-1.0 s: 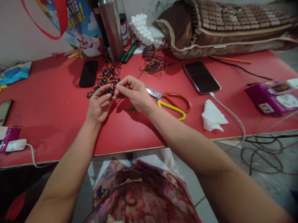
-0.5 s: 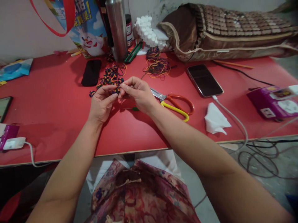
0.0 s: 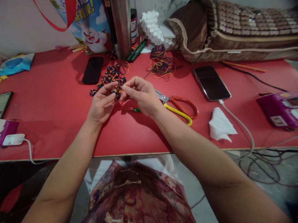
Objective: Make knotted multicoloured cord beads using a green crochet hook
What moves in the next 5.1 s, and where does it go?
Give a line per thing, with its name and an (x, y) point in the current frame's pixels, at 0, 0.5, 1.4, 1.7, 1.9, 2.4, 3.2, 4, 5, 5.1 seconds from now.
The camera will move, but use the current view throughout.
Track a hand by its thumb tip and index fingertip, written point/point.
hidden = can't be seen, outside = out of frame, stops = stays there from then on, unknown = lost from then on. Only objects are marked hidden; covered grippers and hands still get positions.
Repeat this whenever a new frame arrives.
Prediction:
left hand: (118, 95)/(115, 85) (121, 92)/(118, 89) (125, 97)/(121, 91) (124, 100)/(121, 93) (122, 99)/(120, 92) (123, 96)/(119, 90) (122, 96)/(121, 89) (123, 101)/(123, 94) stops
right hand: (119, 86)/(125, 90) (123, 81)/(122, 84) (119, 86)/(123, 93) (117, 86)/(122, 94) (120, 85)/(123, 93) (121, 83)/(125, 90) (119, 88)/(126, 93) (124, 91)/(130, 94) (120, 91)/(129, 96) (121, 89)/(129, 94)

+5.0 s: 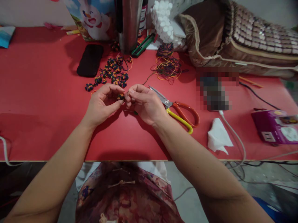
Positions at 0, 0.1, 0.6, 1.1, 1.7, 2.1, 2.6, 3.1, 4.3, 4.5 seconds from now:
left hand: (124, 103)/(123, 94) (126, 102)/(123, 93) (125, 100)/(121, 94) (126, 99)/(122, 100) (128, 98)/(122, 97) (127, 98)/(122, 97) (128, 98)/(123, 95) (125, 99)/(121, 98) (129, 101)/(121, 99) (129, 101)/(122, 99)
right hand: (123, 90)/(132, 96) (125, 88)/(132, 95) (120, 91)/(126, 97) (122, 92)/(128, 98) stops

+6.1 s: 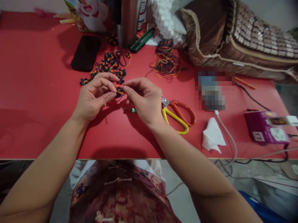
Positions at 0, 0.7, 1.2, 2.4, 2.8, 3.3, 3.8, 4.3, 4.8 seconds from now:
knotted multicoloured cord bead with loose ends: (119, 92) (118, 96) (114, 94) (117, 100) (117, 98) (120, 97) (118, 98) (119, 96) (120, 95)
left hand: (120, 94)/(115, 93) (122, 95)/(117, 93) (120, 86)/(110, 86) (123, 94)/(114, 92) (123, 96)/(112, 93) (123, 95)/(121, 96) (122, 93)/(123, 96) (120, 90)/(121, 85) (121, 91)/(123, 89)
right hand: (119, 84)/(123, 87) (119, 90)/(115, 93) (116, 87)/(119, 91) (113, 93)/(121, 99) (119, 82)/(120, 87) (118, 93)/(122, 93) (114, 97)/(120, 97) (128, 90)/(124, 83) (124, 91)/(117, 91)

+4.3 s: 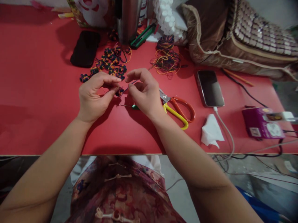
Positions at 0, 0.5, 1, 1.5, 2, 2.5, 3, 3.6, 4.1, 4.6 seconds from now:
knotted multicoloured cord bead with loose ends: (120, 92) (120, 91) (119, 91) (122, 96) (127, 97) (122, 88) (122, 90) (121, 88) (118, 85) (118, 88)
left hand: (121, 85)/(122, 80) (122, 87)/(124, 84) (123, 85)/(124, 83) (121, 93)/(124, 95) (122, 97)/(122, 99) (121, 88)/(117, 89) (123, 88)/(119, 91) (121, 85)/(115, 91) (117, 82)/(109, 88) (114, 89)/(109, 92)
right hand: (129, 87)/(125, 79) (125, 87)/(118, 87) (122, 87)/(118, 90) (122, 90)/(130, 92) (128, 91)/(133, 90) (122, 89)/(128, 83) (119, 90)/(126, 94) (122, 93)/(125, 94) (120, 91)/(127, 95) (120, 89)/(129, 92)

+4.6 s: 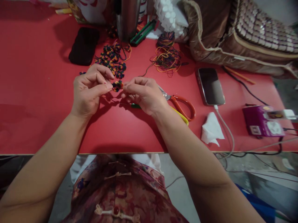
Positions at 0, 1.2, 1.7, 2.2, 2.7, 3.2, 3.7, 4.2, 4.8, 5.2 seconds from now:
left hand: (113, 87)/(108, 90) (113, 80)/(103, 88) (114, 76)/(105, 84) (125, 88)/(117, 85) (125, 86)/(117, 85) (123, 85)/(116, 84) (121, 85)/(111, 85) (117, 86)/(107, 85) (122, 85)/(114, 87) (123, 83)/(115, 86)
right hand: (120, 87)/(128, 90) (115, 92)/(123, 99) (118, 85)/(124, 90) (112, 82)/(123, 86) (118, 75)/(118, 82) (120, 83)/(116, 86) (120, 84)/(118, 88) (119, 88)/(114, 91) (119, 88)/(120, 86) (118, 87)/(118, 84)

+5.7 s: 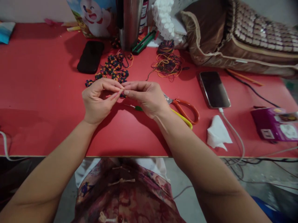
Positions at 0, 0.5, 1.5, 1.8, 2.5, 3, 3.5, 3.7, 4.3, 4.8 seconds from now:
knotted multicoloured cord bead with loose ends: (123, 95) (123, 95) (122, 91) (122, 92) (123, 91) (124, 89) (124, 89) (124, 88) (124, 95) (123, 95)
left hand: (126, 89)/(118, 92) (125, 90)/(121, 95) (122, 88)/(119, 92) (124, 88)/(119, 91) (126, 88)/(118, 91) (122, 85)/(114, 77) (118, 89)/(115, 80) (121, 89)/(119, 85) (121, 88)/(116, 94) (118, 88)/(111, 94)
right hand: (118, 93)/(123, 90) (119, 92)/(123, 92) (122, 87)/(122, 88) (120, 89)/(120, 89) (122, 88)/(122, 89) (128, 87)/(126, 90) (130, 89)/(130, 92) (129, 87)/(130, 92) (126, 89)/(130, 92) (123, 90)/(127, 91)

